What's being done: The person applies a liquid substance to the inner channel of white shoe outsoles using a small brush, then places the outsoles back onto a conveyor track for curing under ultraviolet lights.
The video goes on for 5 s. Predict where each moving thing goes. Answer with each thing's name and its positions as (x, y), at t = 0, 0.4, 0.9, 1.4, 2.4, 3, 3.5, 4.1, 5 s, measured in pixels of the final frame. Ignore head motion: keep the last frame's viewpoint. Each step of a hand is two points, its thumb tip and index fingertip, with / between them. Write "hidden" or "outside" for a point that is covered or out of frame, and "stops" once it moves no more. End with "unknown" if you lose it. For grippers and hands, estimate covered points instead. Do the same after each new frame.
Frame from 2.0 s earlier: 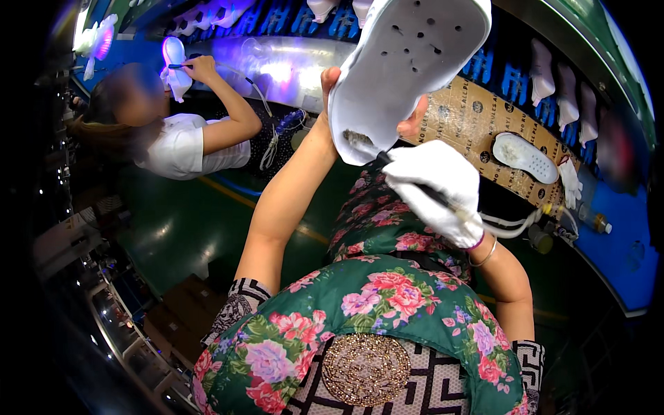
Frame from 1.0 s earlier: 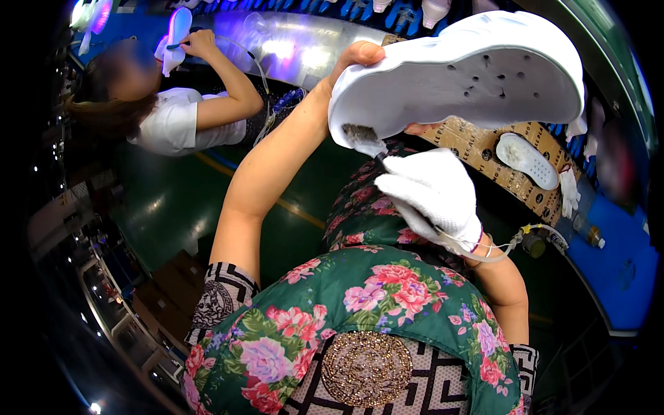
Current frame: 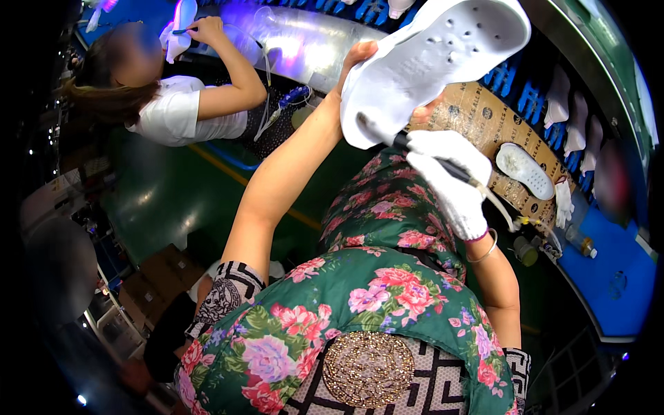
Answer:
small brush with feed tube: (407, 143) (451, 102) (419, 134) (406, 146) (444, 138) (440, 138) (446, 123) (437, 129) (492, 85)
white shoe outsole: (431, 64) (410, 96) (410, 76) (440, 60) hidden hidden hidden hidden hidden
white shoe outsole: hidden hidden hidden hidden hidden hidden hidden (365, 158) (452, 142)
left hand: (361, 40)/(443, 61) (368, 71)/(430, 89) (361, 49)/(432, 76) (366, 41)/(450, 46) outside unknown
right hand: (410, 170)/(413, 155) (463, 112)/(461, 100) (423, 157)/(423, 145) (417, 172)/(420, 161) (451, 144)/(453, 132) (446, 142)/(447, 133) (458, 129)/(458, 117) (453, 151)/(459, 134) (482, 122)/(489, 104)

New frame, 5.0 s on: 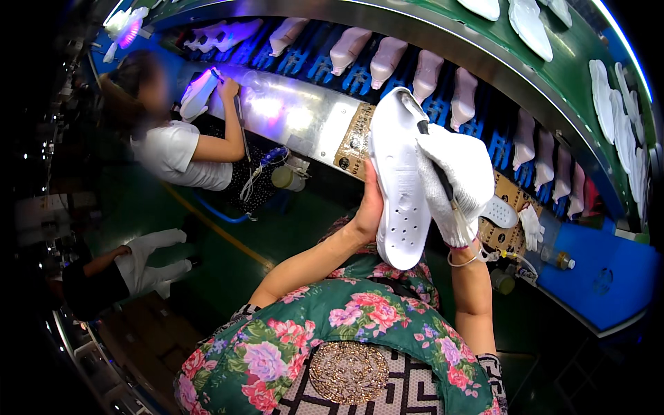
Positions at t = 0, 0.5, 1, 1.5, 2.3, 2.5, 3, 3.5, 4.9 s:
small brush with feed tube: (425, 131) (398, 145) (359, 178) (359, 184) (360, 179) (342, 203) (349, 191) (347, 185) (394, 146)
white shoe outsole: (400, 178) (384, 170) (358, 148) (335, 137) (316, 123) (319, 123) (337, 116) (369, 131) (367, 146)
left hand: (361, 156)/(413, 154) (344, 147)/(400, 143) (316, 138)/(379, 133) (291, 135)/(371, 131) (279, 128)/(350, 116) (278, 122)/(349, 114) (292, 100)/(366, 108) (347, 98)/(385, 122) (364, 134)/(384, 132)
right hand: (423, 160)/(422, 144) (402, 174)/(399, 158) (375, 205)/(363, 191) (370, 205)/(363, 192) (366, 206)/(358, 194) (354, 219)/(349, 207) (354, 210)/(351, 199) (352, 209)/(346, 198) (405, 153)/(405, 142)

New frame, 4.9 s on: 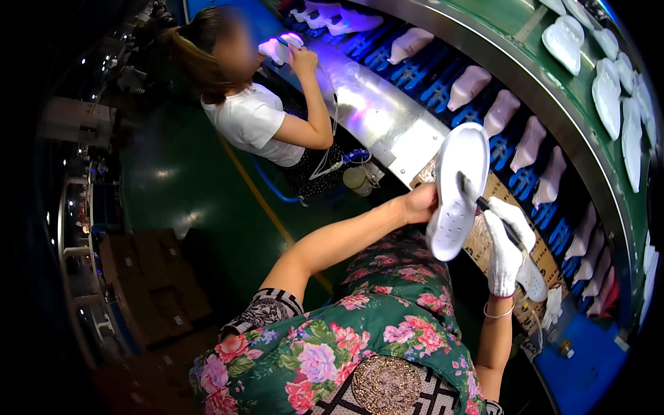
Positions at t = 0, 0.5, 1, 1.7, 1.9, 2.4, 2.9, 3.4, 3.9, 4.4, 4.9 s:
small brush with feed tube: (485, 204) (457, 220) (466, 209) (483, 192) (494, 193) (468, 187) (450, 194) (450, 193) (421, 219) (427, 210) (404, 231)
white shoe outsole: (456, 191) (439, 201) (441, 184) (470, 204) (464, 204) (455, 189) (444, 165) (436, 146) (433, 144) (438, 144) (452, 148)
left hand: (453, 174)/(470, 177) (407, 166)/(447, 173) (403, 171)/(462, 171) (447, 198)/(478, 200) (435, 191)/(473, 198) (423, 177)/(466, 184) (406, 154)/(467, 160) (400, 140)/(464, 151) (393, 136)/(456, 144) (398, 131)/(457, 147) (403, 119)/(470, 159)
right hand: (492, 215)/(496, 205) (459, 235)/(462, 228) (466, 227)/(470, 218) (477, 219)/(484, 204) (486, 214)/(496, 200) (464, 214)/(467, 200) (455, 213)/(459, 201) (445, 219)/(448, 209) (429, 234)/(431, 224) (427, 228)/(427, 220) (410, 246)/(411, 236)

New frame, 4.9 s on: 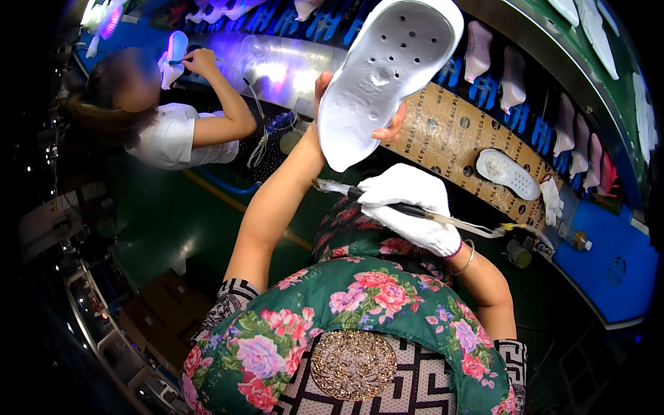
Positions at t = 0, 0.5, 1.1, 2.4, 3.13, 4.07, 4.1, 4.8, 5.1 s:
small brush with feed tube: (359, 194) (365, 189) (386, 170) (363, 171) (422, 166) (431, 153) (430, 154) (407, 136) (409, 137)
white shoe outsole: (382, 81) (412, 101) (389, 95) (399, 75) (361, 79) outside stops
left hand: (311, 70)/(409, 85) (350, 66)/(424, 93) (345, 74)/(406, 89) (335, 60)/(405, 62) (316, 107)/(361, 75) outside outside outside outside
right hand: (372, 207)/(368, 197) (376, 204)/(372, 195) (396, 176)/(393, 163) (377, 192)/(369, 187) (433, 173)/(433, 162) (439, 159)/(441, 150) (439, 159)/(440, 150) (414, 138)/(412, 128) (414, 136)/(413, 127)

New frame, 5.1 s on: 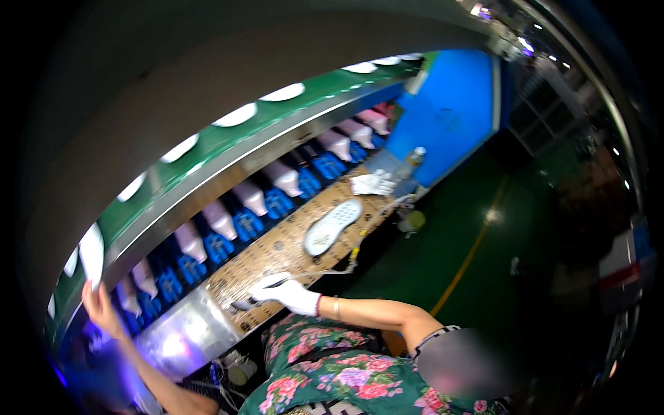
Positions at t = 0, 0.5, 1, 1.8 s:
small brush with feed tube: (257, 300) (243, 278) (262, 285) (267, 285)
white shoe outsole: (91, 254) (182, 323) (257, 323) (250, 316)
left hand: (102, 280)/(97, 274) (206, 275)/(203, 263) (226, 286)/(233, 269) (223, 334)/(233, 303)
right hand: (257, 296)/(253, 293) (251, 272)/(243, 267) (271, 280)/(263, 277) (268, 298)/(261, 292)

